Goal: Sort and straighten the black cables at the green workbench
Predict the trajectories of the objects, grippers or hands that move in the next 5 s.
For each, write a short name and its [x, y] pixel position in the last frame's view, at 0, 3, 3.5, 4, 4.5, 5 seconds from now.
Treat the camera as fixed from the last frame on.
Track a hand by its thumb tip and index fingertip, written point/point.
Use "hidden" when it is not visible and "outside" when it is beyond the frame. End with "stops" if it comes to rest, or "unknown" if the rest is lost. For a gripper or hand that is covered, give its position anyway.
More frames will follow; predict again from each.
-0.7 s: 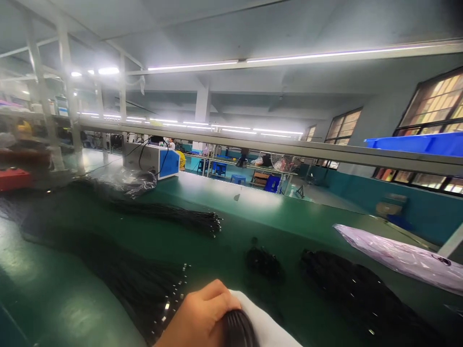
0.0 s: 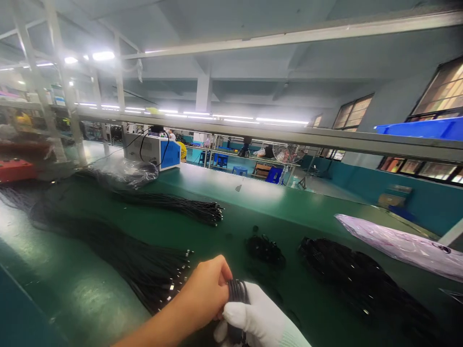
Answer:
black cable: [238, 307] hidden [248, 305] [269, 303] [262, 302] [248, 286]

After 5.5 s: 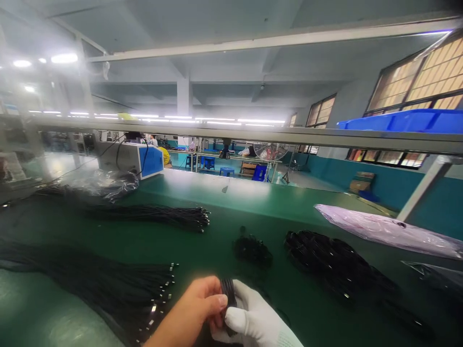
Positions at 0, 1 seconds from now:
left hand: [230, 298]/[224, 304] [209, 289]/[225, 286]
right hand: [230, 318]/[218, 295] [220, 320]/[210, 288]

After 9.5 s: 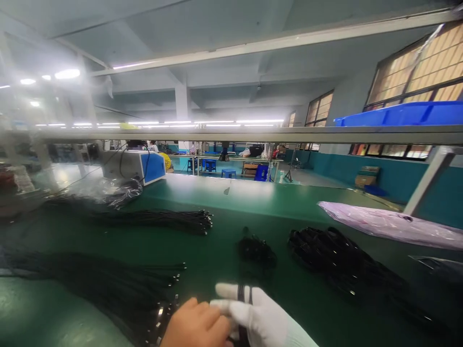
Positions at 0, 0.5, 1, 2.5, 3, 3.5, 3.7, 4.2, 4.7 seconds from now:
black cable: [244, 307] [235, 304] [248, 289] [239, 337] [239, 335] [230, 324] [230, 317] [225, 325] [224, 321]

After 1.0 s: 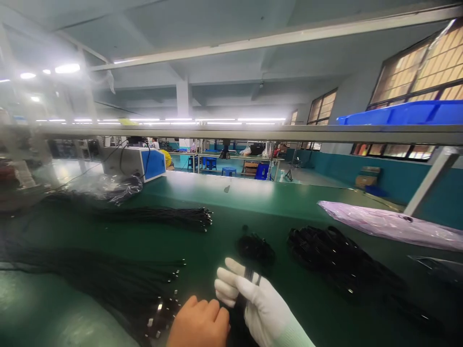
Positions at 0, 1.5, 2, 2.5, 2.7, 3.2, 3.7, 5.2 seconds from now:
black cable: [247, 285] [238, 332] [238, 330] [228, 319] [229, 312] [224, 320] [223, 316] [246, 286]

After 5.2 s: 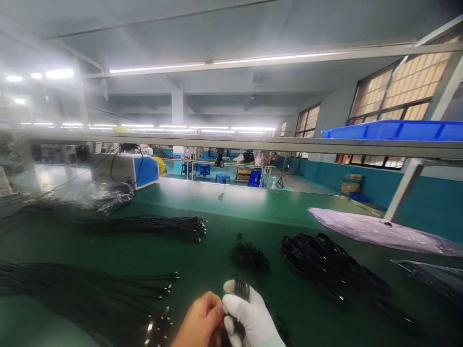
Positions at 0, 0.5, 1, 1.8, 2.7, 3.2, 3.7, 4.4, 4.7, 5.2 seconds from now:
black cable: [241, 299] [238, 312] [230, 312] [243, 318] [229, 324] [218, 322] [216, 312] [217, 318] stops
left hand: [227, 298]/[218, 314] outside/[211, 342] outside/[228, 300] [216, 337]/outside [211, 308]/[233, 304] [199, 301]/[216, 296] [213, 281]/[213, 294] [216, 310]/[211, 322] [198, 311]/[216, 303] [202, 298]/[213, 282]
right hand: [226, 294]/[227, 288] [234, 345]/[223, 318] [220, 346]/[225, 283] [229, 344]/[223, 308] [236, 287]/[219, 315] [226, 292]/[205, 303] [214, 323]/[211, 288] [213, 338]/[205, 311] outside/[202, 310] [222, 322]/[203, 304]

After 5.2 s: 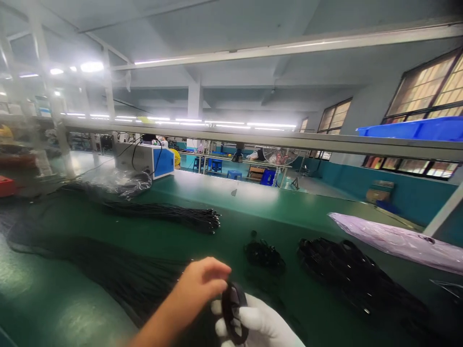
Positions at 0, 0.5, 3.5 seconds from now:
black cable: [234, 311] [236, 302] hidden
left hand: [220, 289]/[231, 276] [221, 295]/[231, 275] [62, 243]/[56, 241]
right hand: [243, 316]/[223, 295] [233, 321]/[225, 291] unknown

